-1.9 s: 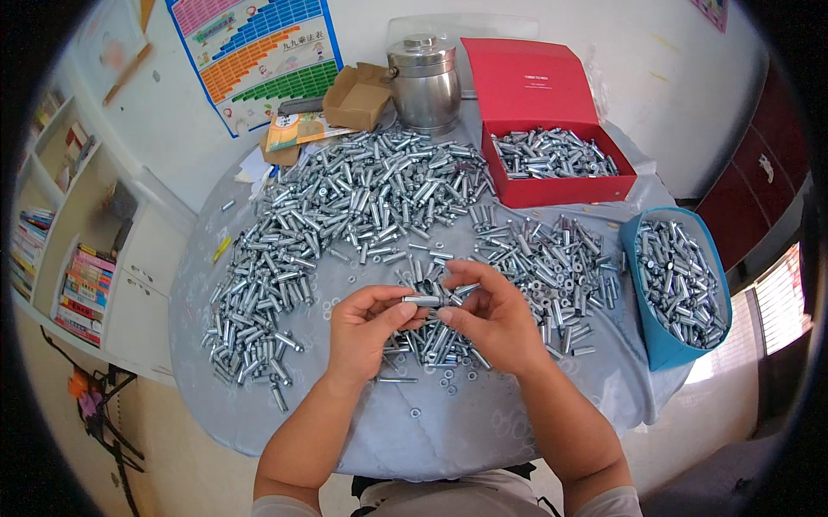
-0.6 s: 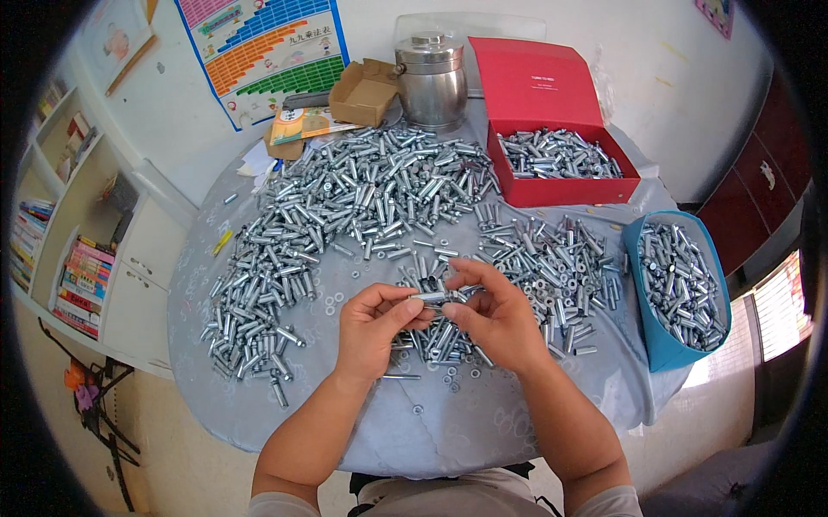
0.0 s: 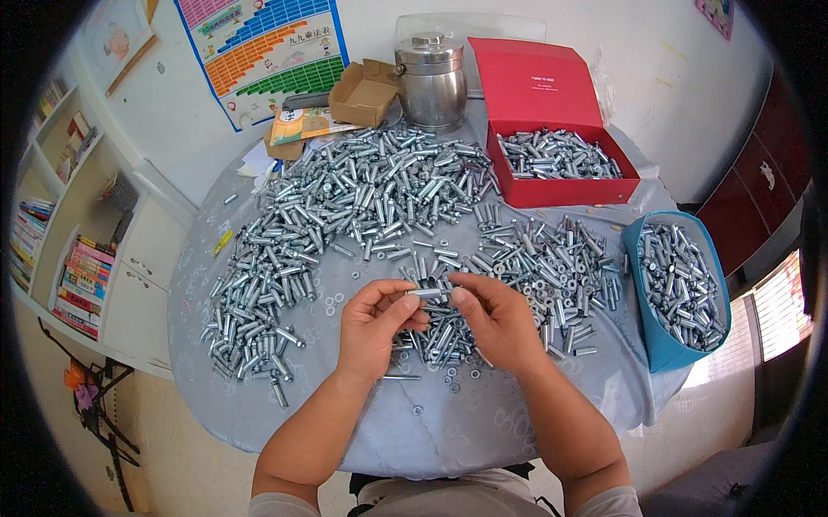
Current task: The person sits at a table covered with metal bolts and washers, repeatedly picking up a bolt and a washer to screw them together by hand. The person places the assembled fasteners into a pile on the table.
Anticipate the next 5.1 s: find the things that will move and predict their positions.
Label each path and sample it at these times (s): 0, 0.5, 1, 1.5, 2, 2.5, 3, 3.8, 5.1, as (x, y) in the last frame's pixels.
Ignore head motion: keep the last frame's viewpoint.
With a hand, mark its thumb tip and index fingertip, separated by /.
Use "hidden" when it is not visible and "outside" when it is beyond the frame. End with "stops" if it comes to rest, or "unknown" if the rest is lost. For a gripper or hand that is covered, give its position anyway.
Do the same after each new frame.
silver expansion bolt: hidden hidden hidden (395, 250) (424, 287) (434, 302) (439, 297) stops
left hand: (411, 299)/(412, 288) (412, 302)/(415, 295) (382, 246)/(375, 233) (379, 249)/(383, 242) (420, 302)/(418, 272) (431, 313)/(433, 291) (418, 298)/(421, 297) (418, 296)/(419, 299) (415, 287)/(416, 307)
right hand: (457, 296)/(457, 278) (462, 300)/(465, 290) (476, 287)/(482, 276) (470, 290)/(476, 281) (465, 289)/(466, 288) (458, 292)/(458, 312) (457, 299)/(457, 284) (452, 308)/(452, 283) (457, 306)/(455, 291)

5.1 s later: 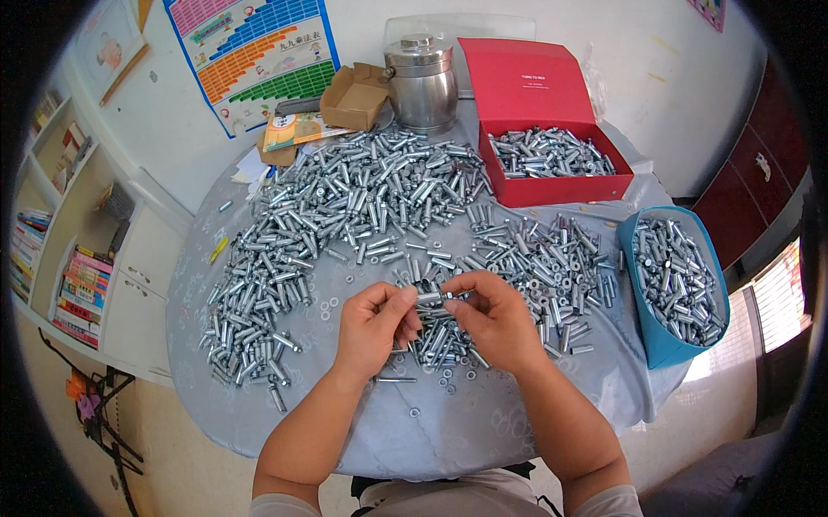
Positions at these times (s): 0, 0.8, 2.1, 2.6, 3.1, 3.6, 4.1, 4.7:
silver expansion bolt: hidden hidden hidden (365, 235) (435, 301) (437, 290) stops
left hand: (408, 290)/(410, 309) (417, 298)/(417, 294) (357, 243)/(353, 228) (353, 237)/(356, 230) (431, 313)/(430, 292) (421, 294)/(427, 289) stops
right hand: (450, 308)/(448, 293) (449, 306)/(445, 279) (470, 291)/(472, 284) (466, 291)/(470, 283) (457, 288)/(461, 293) (456, 291)/(455, 281) (450, 301)/(449, 284) (452, 298)/(450, 284)

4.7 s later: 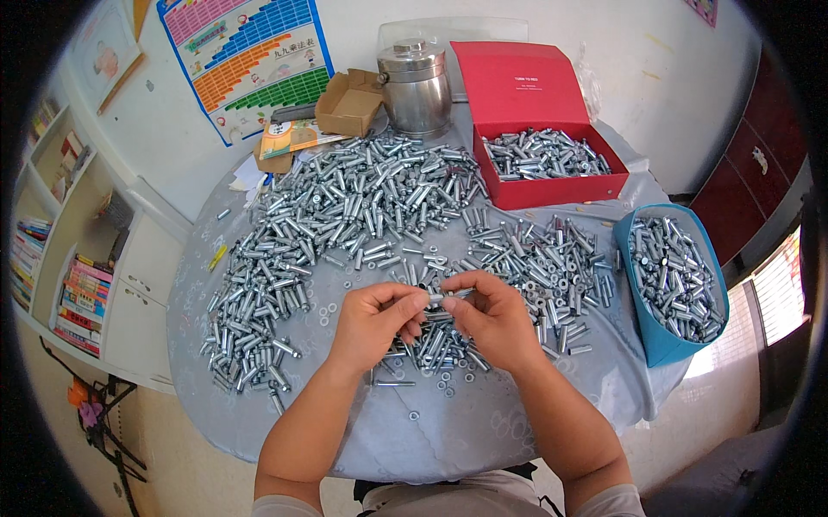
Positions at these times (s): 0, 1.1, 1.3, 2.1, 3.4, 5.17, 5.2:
silver expansion bolt: (435, 299) (420, 299) (418, 299) (429, 289) hidden hidden hidden
left hand: (418, 296)/(425, 299) (405, 278)/(409, 318) (403, 276)/(408, 316) (411, 294)/(413, 295) (419, 296)/(423, 283) (408, 285)/(415, 285) (409, 285)/(415, 286)
right hand: (448, 302)/(446, 288) (446, 312)/(439, 294) (455, 302)/(444, 289) (466, 295)/(469, 279) (457, 293)/(452, 301) (456, 293)/(456, 279) (455, 298)/(454, 286)

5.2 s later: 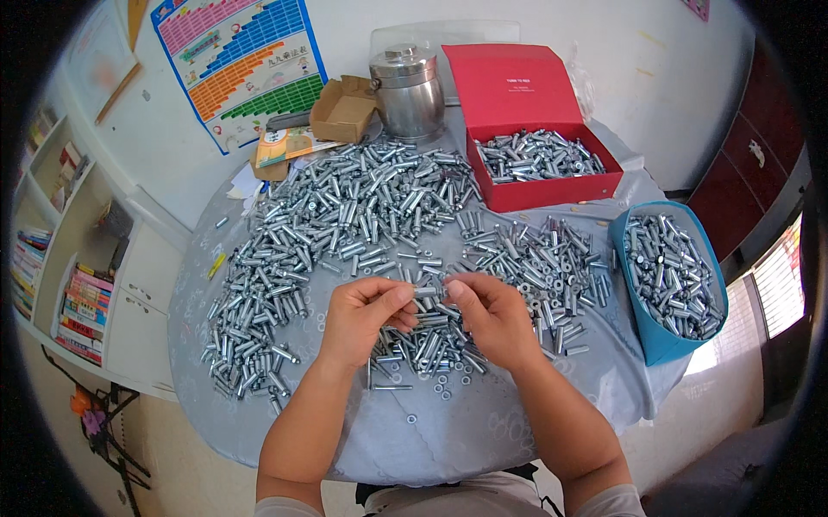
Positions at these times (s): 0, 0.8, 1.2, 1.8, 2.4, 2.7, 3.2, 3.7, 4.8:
silver expansion bolt: hidden hidden hidden hidden hidden (363, 259) (431, 301) (435, 301) (438, 294)
left hand: (404, 290)/(411, 290) (409, 287)/(412, 293) (417, 297)/(415, 299) (374, 273)/(373, 263) (368, 273)/(361, 262) (365, 267)/(356, 262) (435, 312)/(436, 292) (422, 304)/(428, 295) (417, 288)/(426, 291)

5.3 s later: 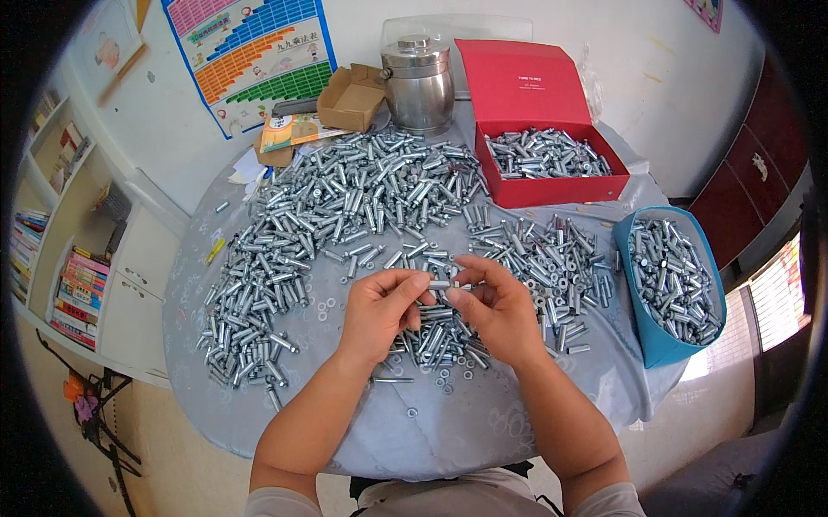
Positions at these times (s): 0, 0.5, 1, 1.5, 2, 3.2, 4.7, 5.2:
silver expansion bolt: (439, 284) (440, 282) (436, 280) (441, 285) (412, 284) hidden hidden hidden
left hand: (420, 278)/(429, 280) (420, 277)/(430, 280) (415, 273)/(422, 276) (421, 279)/(417, 280) (398, 273)/(404, 278) (423, 295)/(421, 279) (423, 297)/(425, 289) (423, 293)/(425, 289)
right hand: (454, 291)/(454, 278) (456, 289)/(456, 278) (464, 288)/(464, 268) (462, 293)/(465, 274) (474, 283)/(479, 269) (467, 278)/(461, 292) (456, 293)/(456, 273) (458, 287)/(455, 272)

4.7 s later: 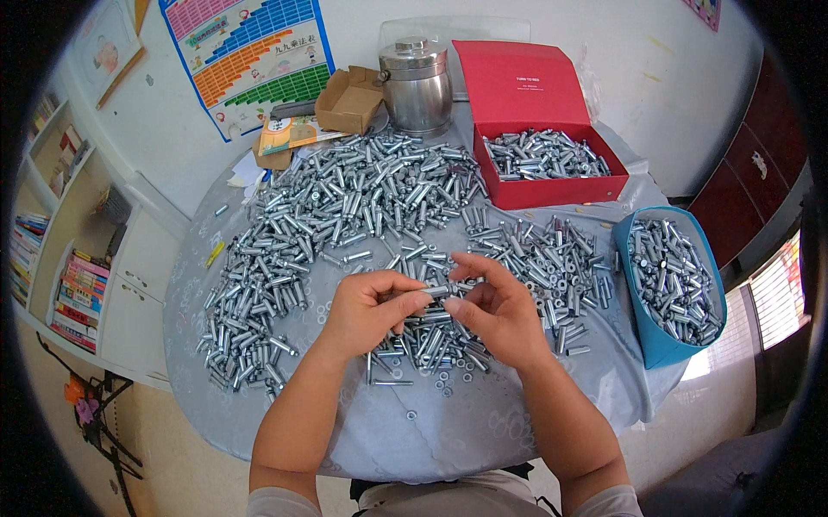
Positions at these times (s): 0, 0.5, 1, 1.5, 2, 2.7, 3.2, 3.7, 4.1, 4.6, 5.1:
silver expansion bolt: hidden hidden hidden hidden hidden hidden hidden (362, 252) (392, 263) (438, 293) (440, 294)
left hand: (421, 300)/(424, 292) (422, 296)/(423, 292) (419, 292)/(422, 292) (416, 283)/(417, 299) (409, 270)/(412, 307) (423, 286)/(423, 288) (406, 295)/(402, 297) (360, 261)/(362, 249) (383, 260)/(382, 252) (424, 301)/(428, 289) (419, 290)/(426, 292)
right hand: (454, 296)/(454, 275) (456, 289)/(453, 274) (455, 292)/(454, 275) (455, 299)/(453, 288) (451, 310)/(450, 294) (456, 300)/(450, 277) (472, 292)/(474, 279) (469, 289)/(471, 279) (469, 280)/(467, 281) (461, 287)/(457, 301) (456, 296)/(456, 287)

